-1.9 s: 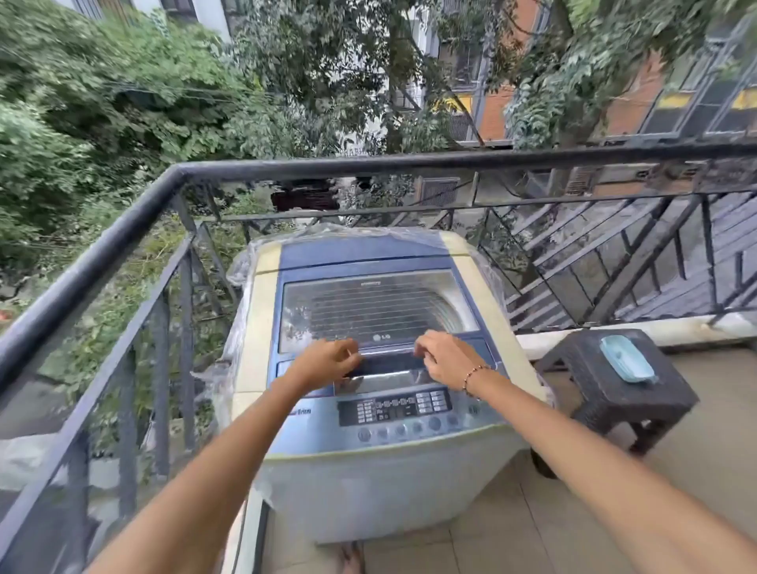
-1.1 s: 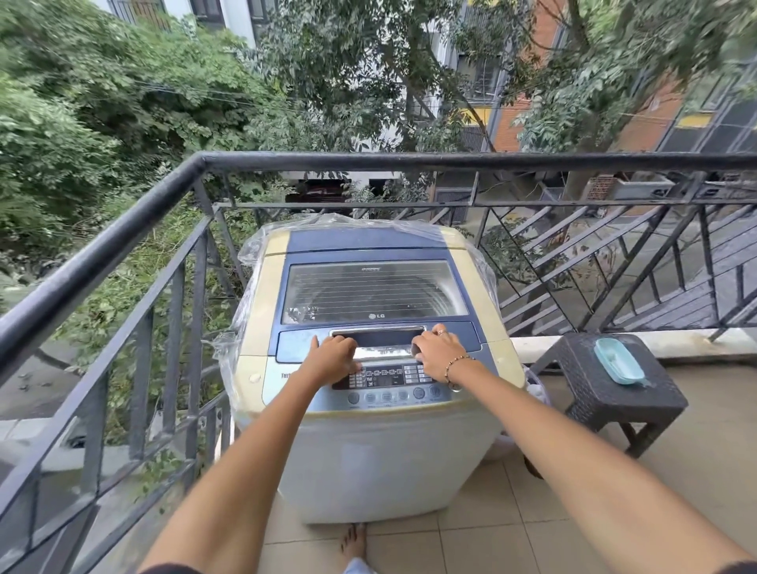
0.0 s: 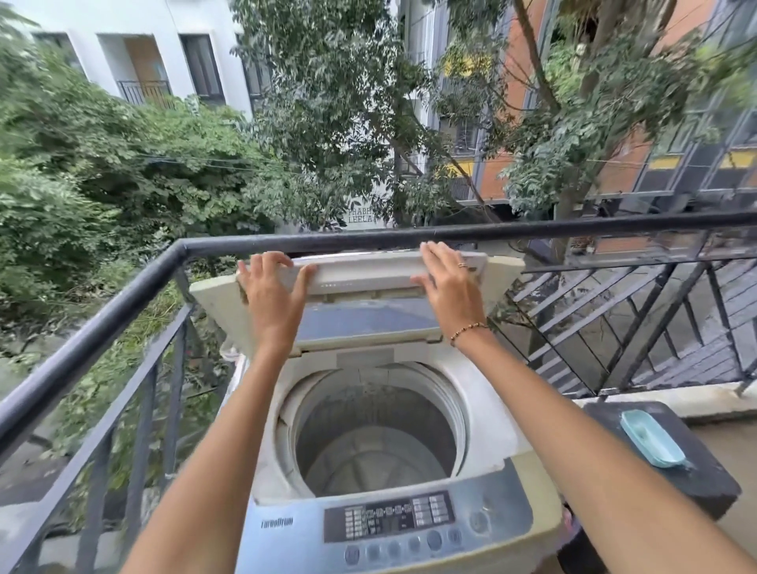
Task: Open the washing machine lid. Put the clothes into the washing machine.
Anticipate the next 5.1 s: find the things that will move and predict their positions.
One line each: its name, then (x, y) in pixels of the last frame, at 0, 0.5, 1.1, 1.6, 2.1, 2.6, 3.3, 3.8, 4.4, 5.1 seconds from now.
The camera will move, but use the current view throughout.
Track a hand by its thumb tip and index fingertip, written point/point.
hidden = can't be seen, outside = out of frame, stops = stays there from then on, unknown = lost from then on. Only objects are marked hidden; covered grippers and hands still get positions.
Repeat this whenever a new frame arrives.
washing machine lid with glass window: (361, 302) (361, 284) (360, 285) (359, 290) (358, 292) (355, 294) (314, 300) stops
white towel: hidden hidden hidden hidden hidden hidden (527, 452) (527, 452) (522, 453) (544, 436)
left hand: (312, 263)/(290, 268) (291, 218)/(294, 212) (288, 215)/(294, 204) (297, 219)/(297, 206) (299, 223)/(295, 207) (322, 225)/(299, 199) (524, 307)/(520, 289) (542, 431)/(537, 439) (523, 462)/(523, 471) (537, 422)/(539, 427)
right hand: (421, 277)/(425, 246) (398, 220)/(405, 202) (395, 215)/(402, 198) (394, 220)/(406, 199) (397, 223)/(410, 201) (403, 229)/(414, 203) (566, 307)/(566, 299) (565, 445)/(566, 443) (534, 468)/(539, 470) (559, 422)/(556, 438)

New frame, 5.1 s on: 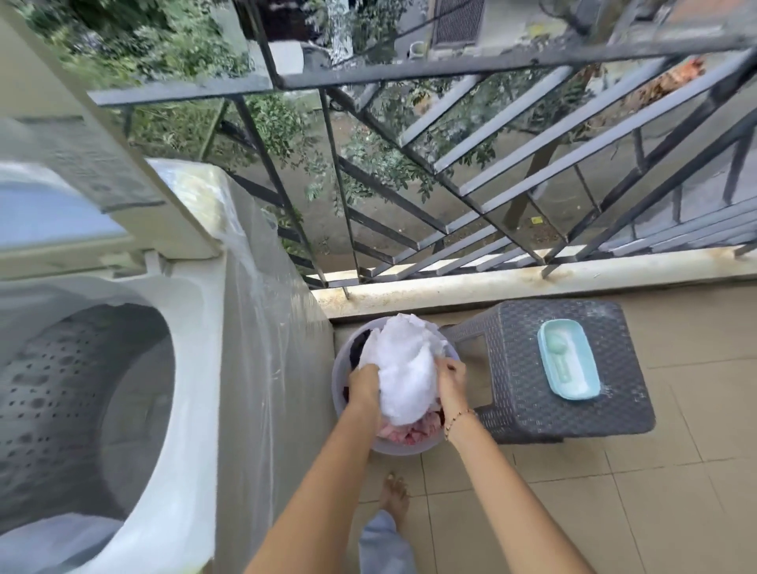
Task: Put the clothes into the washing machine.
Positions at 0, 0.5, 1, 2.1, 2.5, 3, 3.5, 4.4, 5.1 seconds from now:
white towel: (405, 369) (362, 307) (54, 321) (143, 444) stops
white garment: hidden (411, 379) (411, 379) (411, 379) (411, 379) (409, 358) (406, 375) (421, 375) (233, 322)
left hand: (383, 366)/(391, 366) (280, 265)/(325, 280) outside (344, 336)/(353, 324) (397, 382)/(400, 390) (409, 371)/(389, 386) (386, 389)/(392, 391) (416, 330)/(393, 328) (14, 297)/(26, 311)
right hand: (425, 358)/(425, 369) (396, 275)/(361, 278) outside (371, 322)/(369, 327) (442, 381)/(439, 377) (414, 395)/(414, 378) (414, 364)/(426, 366) (439, 341)/(423, 353) (149, 303)/(189, 270)

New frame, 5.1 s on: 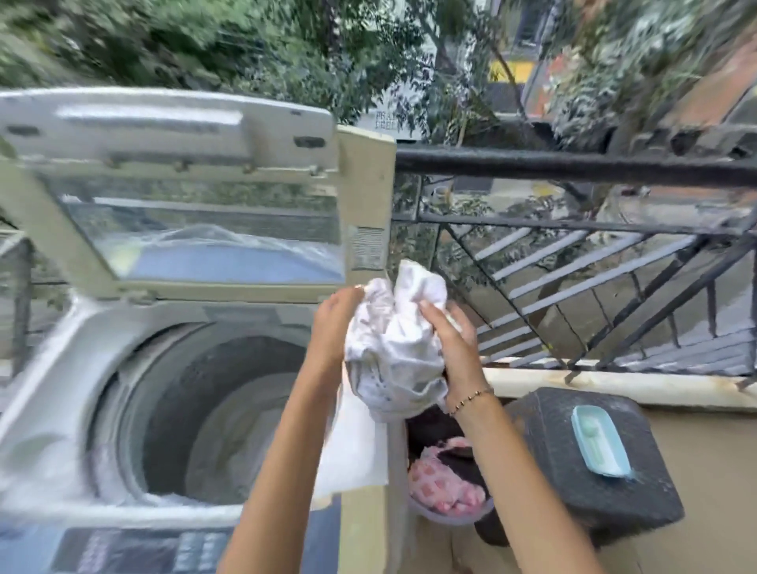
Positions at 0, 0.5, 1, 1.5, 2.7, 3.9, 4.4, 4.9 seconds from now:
white garment: (396, 343) (268, 375) (299, 431) stops
pink patterned garment: (444, 483) (444, 483) (444, 483) (444, 483) (445, 474) (419, 473) (428, 464) (467, 382)
left hand: (364, 295)/(368, 302) (229, 333)/(230, 332) (301, 342)/(307, 346) (484, 373)/(488, 379) (441, 479)/(445, 478) unknown
right hand: (419, 307)/(420, 299) (267, 333)/(286, 337) (343, 349)/(339, 350) (493, 381)/(494, 382) (444, 456)/(456, 464) (465, 446)/(450, 452) (450, 461)/(455, 438) (496, 378)/(491, 369)

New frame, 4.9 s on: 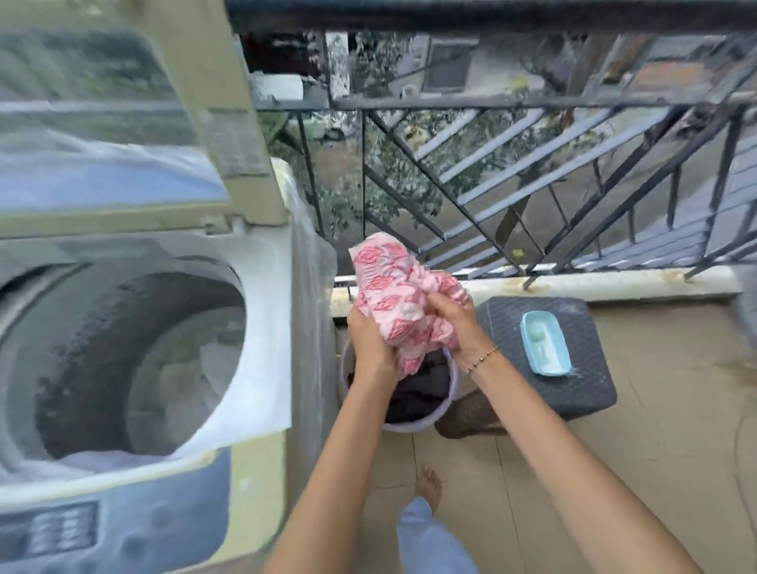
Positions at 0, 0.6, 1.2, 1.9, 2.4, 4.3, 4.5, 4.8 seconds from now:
pink patterned garment: (402, 302) (161, 271) (211, 374) stops
plain dark grey garment: (416, 393) (416, 393) (416, 393) (416, 393) (407, 393) (394, 325) (401, 322) (392, 332)
left hand: (388, 295)/(400, 287) (61, 279)/(66, 267) (126, 312)/(128, 285) (395, 363)/(398, 357) (387, 393)/(389, 392) (375, 317)/(374, 321) (384, 315)/(383, 310) unknown
right hand: (418, 298)/(415, 287) (139, 278)/(105, 235) (201, 273)/(190, 271) (437, 333)/(434, 335) (420, 381)/(445, 370) (381, 400)/(404, 374) (383, 376)/(418, 369) unknown

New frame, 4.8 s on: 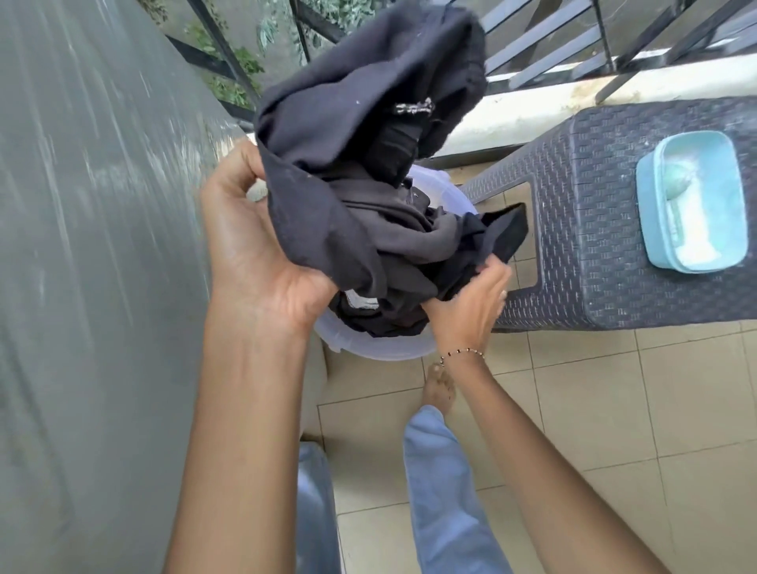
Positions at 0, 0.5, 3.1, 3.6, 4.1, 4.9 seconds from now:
plain dark grey garment: (377, 201) (351, 236) (508, 241) hidden hidden hidden

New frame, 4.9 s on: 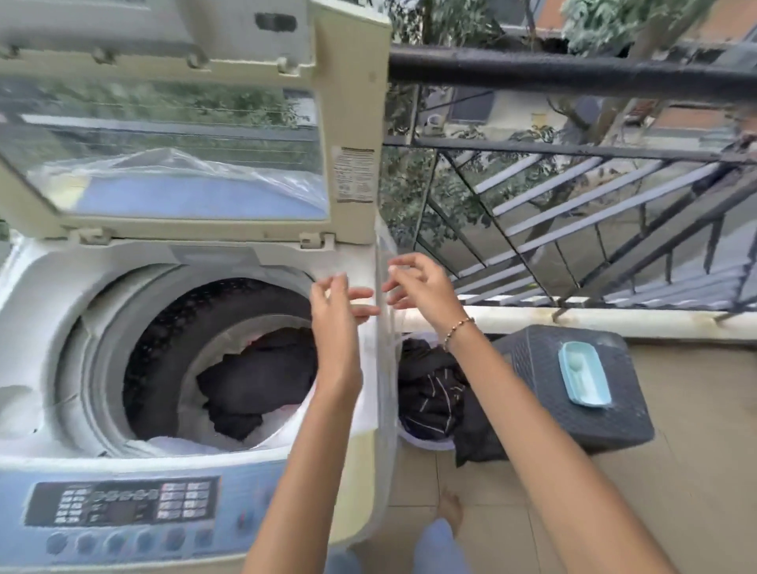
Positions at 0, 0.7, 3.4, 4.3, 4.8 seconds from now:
black shirt with white print: (431, 400) (431, 400) (433, 389) (428, 416) (445, 391)
left hand: (340, 276)/(346, 278) (433, 382)/(437, 383) (392, 374)/(404, 372) (400, 412)/(408, 409) (422, 352)/(414, 376)
right hand: (392, 271)/(390, 269) (475, 391)/(474, 395) (467, 363)/(461, 364) (470, 380)/(451, 386) (464, 378)/(458, 371)

